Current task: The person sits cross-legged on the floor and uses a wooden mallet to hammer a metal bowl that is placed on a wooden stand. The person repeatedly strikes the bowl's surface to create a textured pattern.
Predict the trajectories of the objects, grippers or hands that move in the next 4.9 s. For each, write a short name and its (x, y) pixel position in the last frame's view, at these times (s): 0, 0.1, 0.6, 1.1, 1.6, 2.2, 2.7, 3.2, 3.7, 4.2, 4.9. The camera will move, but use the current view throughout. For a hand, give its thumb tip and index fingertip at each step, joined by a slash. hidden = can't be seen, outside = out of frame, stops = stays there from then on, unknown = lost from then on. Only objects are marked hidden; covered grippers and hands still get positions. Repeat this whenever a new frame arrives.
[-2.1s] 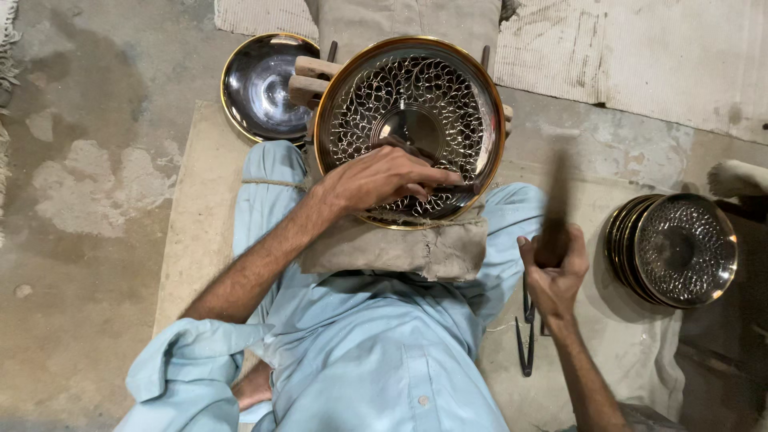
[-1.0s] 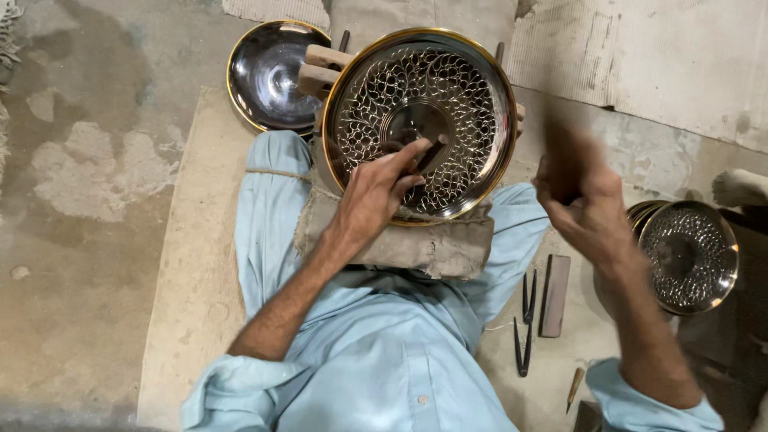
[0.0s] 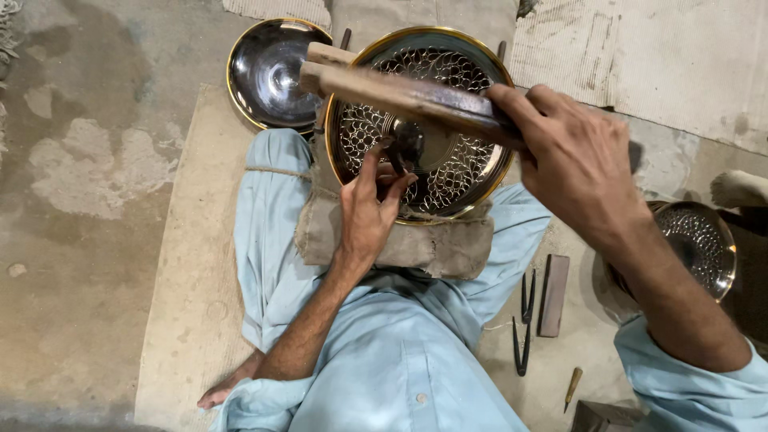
wooden mallet stick: (474, 116) (467, 113) (459, 110) (448, 89) (468, 88) (516, 142) (516, 134) (513, 123) (515, 130) (543, 150) (522, 197)
small dark metal chisel: (395, 158) (393, 160) (389, 163) (394, 159) (406, 154) (424, 163) (427, 161) (432, 160) (435, 166) (444, 158) (451, 176)
left hand: (411, 178)/(391, 138) (410, 177)/(391, 140) (410, 173)/(389, 156) (411, 174)/(392, 155) (419, 176)/(405, 138) (417, 184)/(419, 143) (420, 184)/(424, 147) (418, 184)/(427, 143) (421, 188)/(435, 146) (430, 180)/(453, 138) (429, 178)/(467, 167)
right hand: (526, 139)/(499, 88) (515, 143)/(499, 88) (523, 136)/(496, 87) (510, 127)/(489, 78) (526, 141)/(512, 94) (554, 164)/(540, 127) (560, 161)/(556, 120) (554, 163)/(552, 126) (544, 188)/(546, 146) (551, 206)/(571, 171) (542, 223)/(549, 205)

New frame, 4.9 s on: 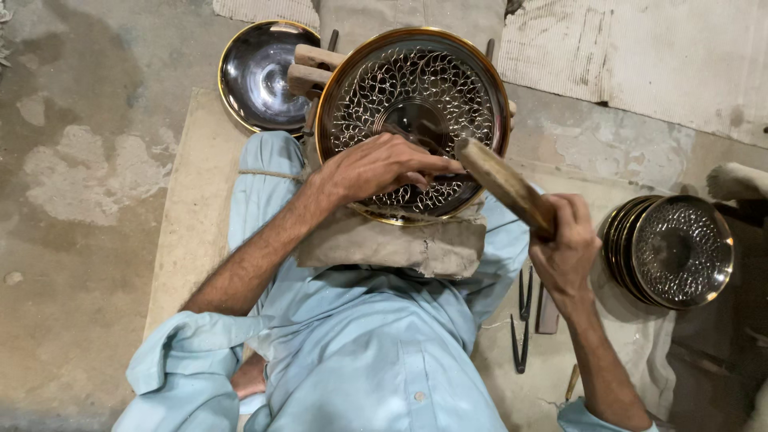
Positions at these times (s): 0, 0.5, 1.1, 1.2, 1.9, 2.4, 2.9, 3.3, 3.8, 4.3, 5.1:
wooden mallet stick: (518, 196) (516, 175) (531, 106) (555, 88) (481, 107) (499, 107) (520, 118) (448, 92) (459, 87) (495, 84) (521, 138)
small dark metal chisel: (446, 175) (450, 167) (415, 147) (412, 144) (380, 155) (379, 160) (381, 163) (383, 154) (390, 149) (406, 148) (397, 140)
left hand: (425, 178)/(462, 166) (414, 171)/(451, 153) (409, 169)/(411, 130) (401, 168)/(409, 130) (400, 170)/(384, 154) (398, 168)/(382, 159) (400, 170)/(378, 153) (402, 167)/(382, 147) (406, 168)/(389, 142) (414, 172)/(399, 134) (404, 161)/(398, 128)
right hand: (539, 221)/(545, 202) (543, 199)/(548, 189) (530, 158)/(556, 100) (540, 142)/(565, 84) (513, 108)/(465, 67) (534, 121)/(482, 75) (527, 111)/(462, 90) (496, 105)/(459, 50) (524, 118)/(486, 58) (550, 134)/(541, 70) (569, 166)/(562, 122)

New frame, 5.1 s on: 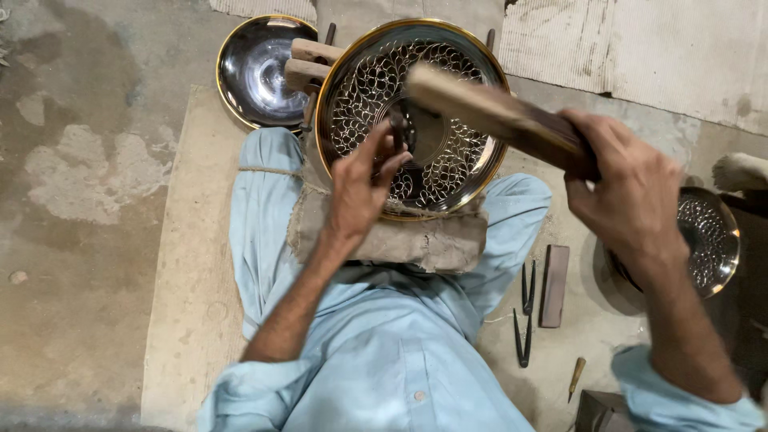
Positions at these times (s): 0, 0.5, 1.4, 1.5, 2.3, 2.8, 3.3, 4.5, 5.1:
wooden mallet stick: (526, 128) (532, 187) (540, 264) (509, 228) (528, 245) (542, 237) (533, 180) (533, 195) (583, 206)
small dark metal chisel: (397, 132) (448, 155) (458, 202) (459, 193) (459, 196) (459, 185) (428, 143) (451, 177) (448, 172)
left hand: (404, 154)/(398, 119) (425, 176)/(455, 141) (428, 180)/(464, 186) (425, 174)/(462, 182) (425, 167)/(468, 179) (432, 169)/(468, 174) (414, 168)/(431, 127) (427, 186)/(460, 168) (423, 184)/(453, 162)
right hand: (575, 157)/(568, 111) (538, 222)/(553, 201) (517, 240)/(529, 241) (512, 244)/(521, 234) (509, 241)/(522, 239) (506, 238)/(519, 233) (521, 225)/(548, 193) (533, 230)/(553, 193) (530, 228)/(551, 203)

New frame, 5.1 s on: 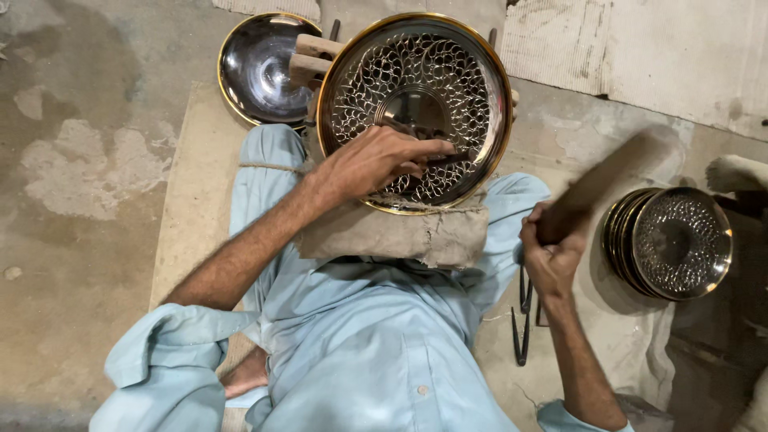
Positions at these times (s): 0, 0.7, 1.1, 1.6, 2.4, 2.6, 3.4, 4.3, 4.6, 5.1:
wooden mallet stick: (588, 194) (575, 177) (517, 198) (541, 200) (521, 147) (529, 119) (523, 115) (530, 142) (536, 151) (522, 148)
small dark metal chisel: (446, 160) (434, 150) (439, 154) (441, 158) (395, 140) (393, 141) (375, 151) (409, 151) (424, 154) (385, 141)
left hand: (421, 173)/(452, 149) (415, 173)/(443, 132) (419, 174)/(448, 144) (417, 174)/(447, 147) (396, 173)/(388, 128) (390, 170)/(387, 127) (392, 167)/(371, 143) (400, 174)/(406, 134) (410, 180)/(424, 141) (393, 169)/(377, 125)
right hand: (533, 220)/(554, 191) (557, 205)/(586, 166) (537, 238)/(539, 190) (544, 227)/(562, 191) (543, 191)/(542, 138) (545, 168)/(542, 102) (533, 124)/(481, 92) (541, 161)/(518, 118) (552, 181)/(559, 137) (555, 178)/(540, 126)

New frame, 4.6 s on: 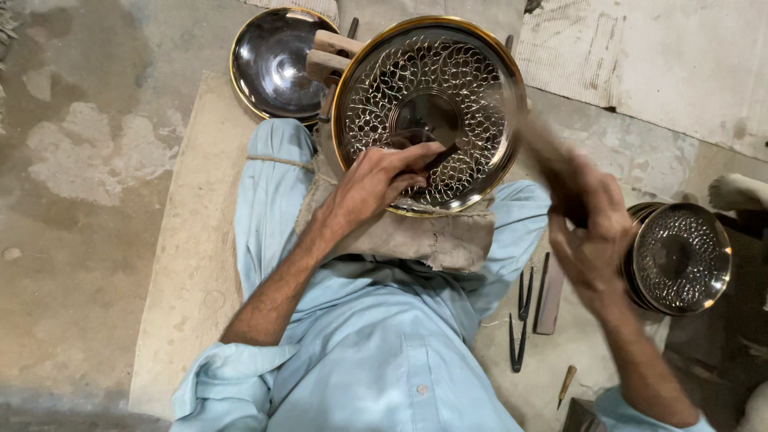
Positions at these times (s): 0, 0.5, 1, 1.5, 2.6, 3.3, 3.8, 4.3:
wooden mallet stick: (552, 162) (537, 158) (536, 109) (547, 156) (531, 219) (525, 167) (531, 134) (522, 146)
small dark metal chisel: (439, 158) (401, 142) (398, 145) (404, 136) (441, 181) (419, 147) (399, 135) (424, 145)
left hand: (423, 183)/(440, 145) (407, 171)/(394, 125) (408, 173)/(394, 133) (406, 158)/(407, 120) (418, 178)/(455, 166) (402, 171)/(421, 132) (392, 163)/(393, 119) (409, 172)/(422, 131)
right hand: (565, 193)/(577, 150) (567, 190)/(559, 138) (564, 144)/(569, 83) (574, 175)/(555, 126) (527, 245)/(554, 210) (537, 200)/(552, 160) (544, 142)/(515, 108) (544, 188)/(551, 132)

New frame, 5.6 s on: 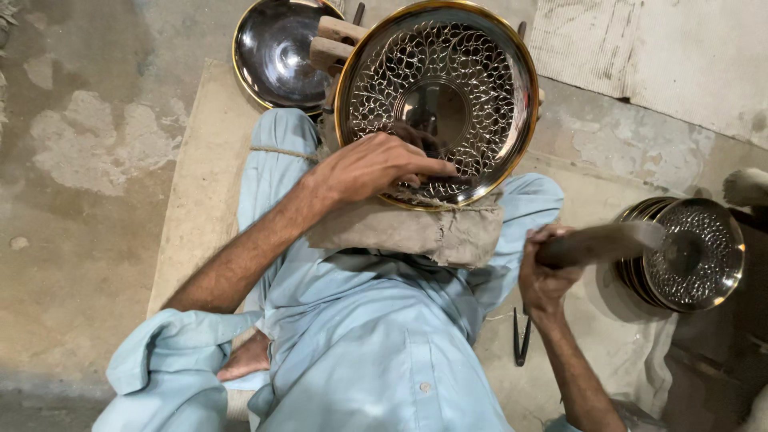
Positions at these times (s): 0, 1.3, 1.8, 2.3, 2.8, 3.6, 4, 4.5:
wooden mallet stick: (588, 246) (518, 193) (546, 148) (542, 84) (549, 95) (542, 85) (562, 101) (535, 74)
small dark metal chisel: (449, 179) (439, 159) (408, 121) (399, 117) (385, 119) (388, 113) (372, 117) (344, 109)
left hand: (420, 171)/(454, 165) (410, 169)/(444, 145) (403, 151)/(404, 106) (404, 147)/(389, 98) (399, 141)/(376, 100) (397, 138)/(382, 100) (386, 132)/(371, 99) (366, 141)/(342, 100)
right hand: (536, 230)/(561, 224) (543, 227)/(545, 202) (541, 205)/(568, 162) (565, 129)/(568, 54) (565, 109)/(518, 63) (570, 110)/(538, 51) (577, 109)/(539, 68) (518, 140)/(541, 122)

